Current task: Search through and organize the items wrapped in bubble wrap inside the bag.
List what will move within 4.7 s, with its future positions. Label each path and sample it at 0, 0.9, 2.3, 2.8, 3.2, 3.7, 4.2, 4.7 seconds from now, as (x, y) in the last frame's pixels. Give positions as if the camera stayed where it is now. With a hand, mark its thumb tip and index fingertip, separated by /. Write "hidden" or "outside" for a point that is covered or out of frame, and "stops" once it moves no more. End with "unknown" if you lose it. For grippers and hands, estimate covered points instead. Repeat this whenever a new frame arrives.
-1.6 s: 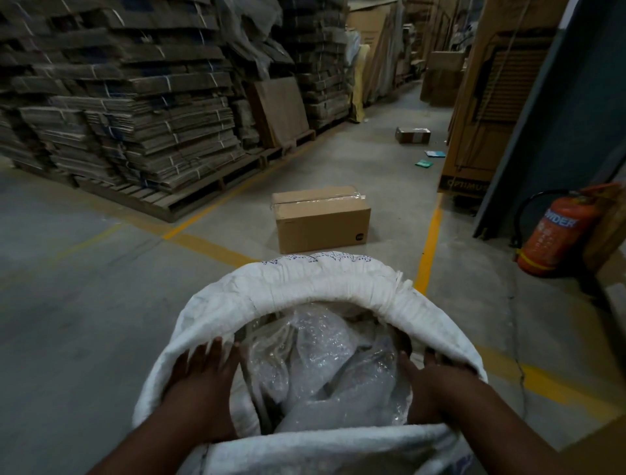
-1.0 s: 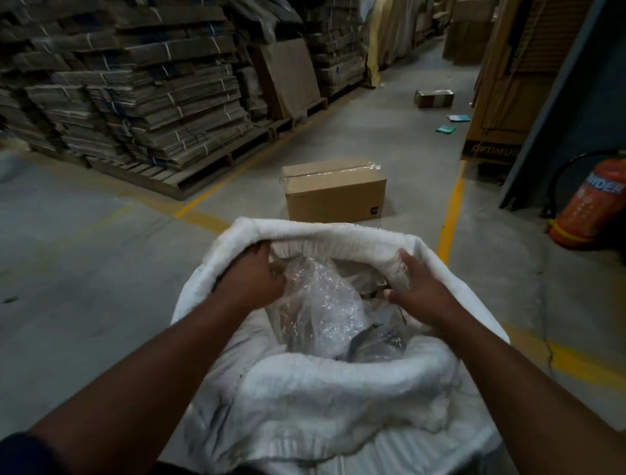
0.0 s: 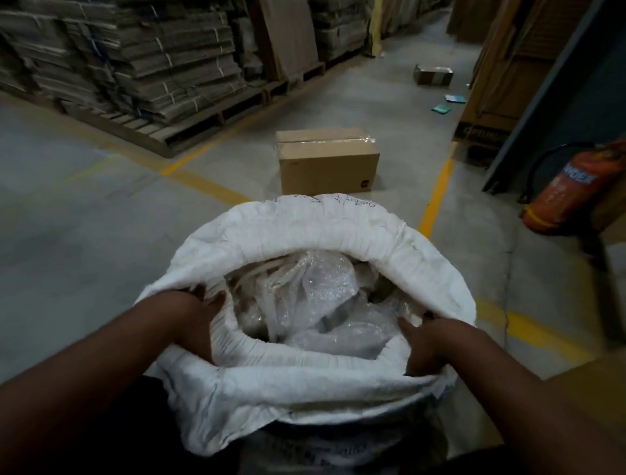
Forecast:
white woven sack: (308, 328) (301, 325) (314, 300) (311, 307) (309, 313) (315, 301) (313, 311) (314, 312)
clear bubble wrap bundle: (318, 306) (318, 306) (327, 255) (318, 277) (318, 277) (318, 277) (319, 271) (324, 277)
left hand: (222, 368)/(224, 280) (221, 340)/(229, 242) (305, 218)/(304, 208) unknown
right hand: (393, 362)/(402, 304) (343, 435)/(339, 370) (395, 207)/(385, 222) unknown

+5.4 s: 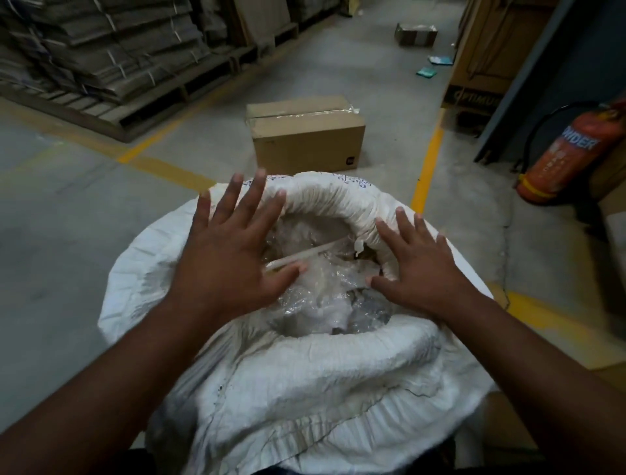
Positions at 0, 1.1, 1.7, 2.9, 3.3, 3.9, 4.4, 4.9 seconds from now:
white woven sack: (298, 333) (292, 302) (291, 305) (292, 347) (305, 349) (312, 331) (311, 333) (317, 333)
clear bubble wrap bundle: (323, 289) (320, 275) (316, 283) (331, 350) stops
left hand: (300, 259)/(280, 190) (287, 302)/(272, 234) (287, 264)/(280, 244) (172, 412)/(202, 261) (245, 276)/(261, 244) (165, 213)/(196, 194) (252, 255)/(268, 244) (237, 335)/(260, 246)
right hand: (370, 276)/(377, 217) (365, 297)/(379, 227) (353, 278)/(350, 229) (428, 373)/(421, 290) (409, 277)/(430, 239) (456, 257)/(441, 258) (388, 259)/(382, 212) (361, 301)/(370, 232)

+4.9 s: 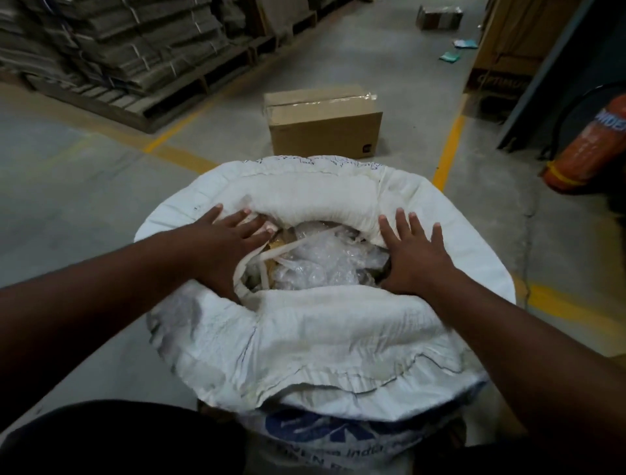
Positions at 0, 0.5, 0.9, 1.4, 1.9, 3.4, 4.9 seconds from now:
white woven sack: (328, 309) (321, 317) (317, 308) (321, 306) (324, 309) (324, 300) (325, 321)
clear bubble wrap bundle: (325, 262) (327, 294) (323, 271) (317, 267) (314, 269) (317, 277) (317, 277)
left hand: (251, 306)/(274, 224) (261, 350)/(276, 255) (277, 288)/(261, 198) (282, 293)/(254, 220) (294, 282)/(284, 210) (278, 327)/(250, 217) (293, 310)/(259, 222)
right hand: (371, 281)/(382, 213) (392, 360)/(385, 309) (384, 296)/(379, 257) (370, 293)/(385, 226) (360, 277)/(363, 207) (370, 335)/(380, 261) (380, 309)/(419, 253)

